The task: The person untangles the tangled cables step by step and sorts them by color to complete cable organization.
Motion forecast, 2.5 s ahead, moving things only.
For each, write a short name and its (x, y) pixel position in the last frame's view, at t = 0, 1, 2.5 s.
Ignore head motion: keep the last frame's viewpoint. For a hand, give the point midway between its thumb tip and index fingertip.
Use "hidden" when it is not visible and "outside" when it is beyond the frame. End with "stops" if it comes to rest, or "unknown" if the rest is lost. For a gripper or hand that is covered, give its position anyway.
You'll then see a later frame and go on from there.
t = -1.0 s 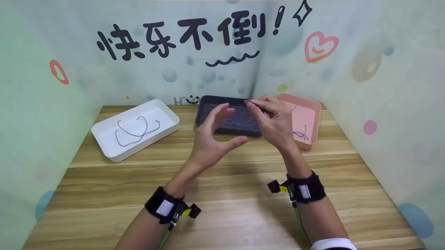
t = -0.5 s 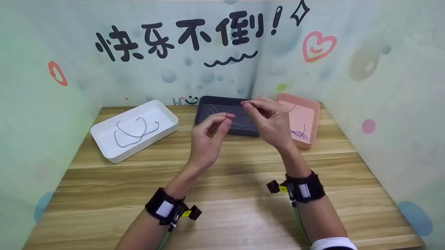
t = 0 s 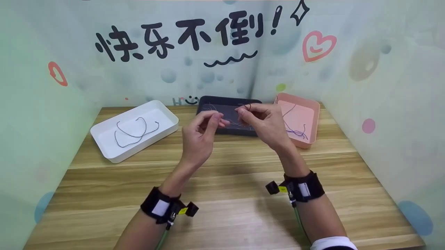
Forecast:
thin black cable: (236, 113) (235, 122) (158, 104)
left hand: (220, 111) (212, 114) (124, 114)
right hand: (236, 108) (251, 101) (195, 106)

